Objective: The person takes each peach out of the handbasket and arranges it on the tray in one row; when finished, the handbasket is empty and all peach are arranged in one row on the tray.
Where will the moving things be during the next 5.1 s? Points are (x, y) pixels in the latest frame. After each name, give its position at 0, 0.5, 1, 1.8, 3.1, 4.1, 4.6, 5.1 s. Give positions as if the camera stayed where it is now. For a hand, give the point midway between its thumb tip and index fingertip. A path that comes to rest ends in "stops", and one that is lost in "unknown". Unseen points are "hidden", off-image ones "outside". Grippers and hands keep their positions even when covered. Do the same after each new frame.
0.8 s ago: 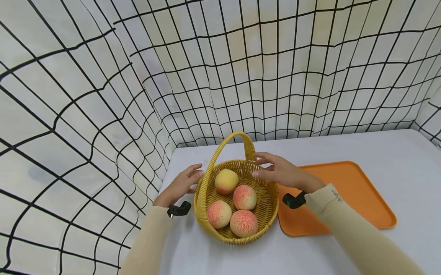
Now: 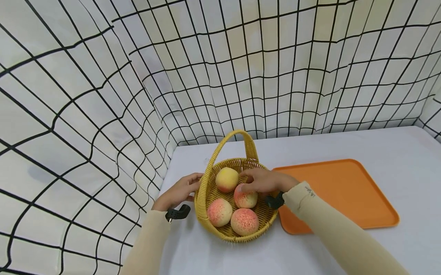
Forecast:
pink speckled peach: (245, 196) (245, 196) (246, 195) (248, 188) (286, 167) (291, 183) stops
right hand: (230, 183) (230, 192) (231, 195) (235, 186) (273, 164) (277, 179) stops

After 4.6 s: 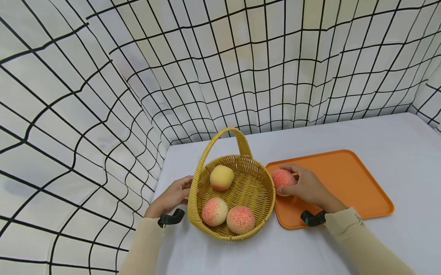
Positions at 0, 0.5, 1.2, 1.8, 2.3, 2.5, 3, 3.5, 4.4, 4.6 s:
right hand: (270, 178) (270, 178) (270, 180) (271, 179) (270, 162) (261, 156) (234, 156) (213, 170) (207, 179) (209, 181)

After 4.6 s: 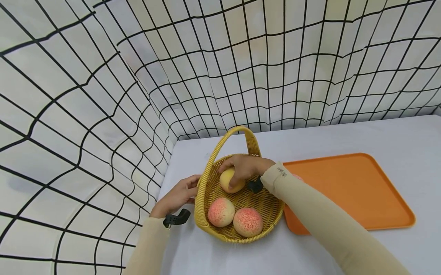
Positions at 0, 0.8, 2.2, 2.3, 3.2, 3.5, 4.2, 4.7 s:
yellow peach with red tip: (232, 180) (238, 181) (253, 174) (257, 174) (282, 170) (297, 168) (317, 172) (319, 179)
right hand: (216, 180) (224, 181) (239, 171) (242, 171) (269, 165) (284, 164) (303, 166) (306, 173)

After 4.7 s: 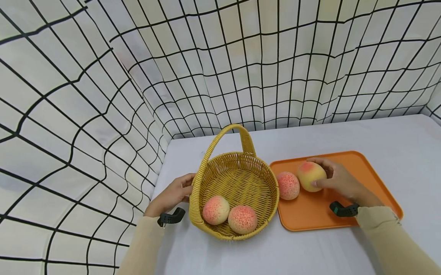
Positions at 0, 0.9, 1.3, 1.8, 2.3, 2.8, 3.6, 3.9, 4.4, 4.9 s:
large pink and cream speckled peach: (243, 219) (243, 219) (243, 219) (243, 219) (243, 219) (243, 219) (242, 219) (242, 219) (243, 211) (253, 194)
right hand: (299, 171) (299, 175) (299, 176) (298, 168) (261, 165) (228, 199) (230, 218) (231, 219) (231, 209) (240, 191)

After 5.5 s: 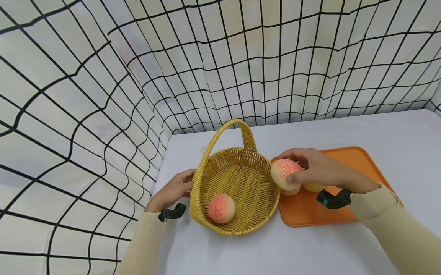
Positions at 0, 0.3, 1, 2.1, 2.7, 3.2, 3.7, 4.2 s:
large pink and cream speckled peach: (286, 174) (309, 167) (337, 164) (341, 172) stops
right hand: (273, 170) (295, 161) (325, 157) (327, 164) (326, 164) (327, 164) (314, 144) (251, 153)

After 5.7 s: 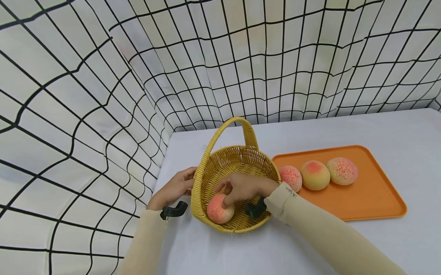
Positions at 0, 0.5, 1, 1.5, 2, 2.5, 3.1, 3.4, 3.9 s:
cream peach with pink blush: (220, 209) (221, 208) (226, 206) (242, 191) (284, 170) (332, 158) (369, 154) (374, 158) (371, 164)
right hand: (211, 200) (210, 209) (214, 207) (228, 189) (272, 167) (319, 151) (355, 147) (360, 152) (358, 158)

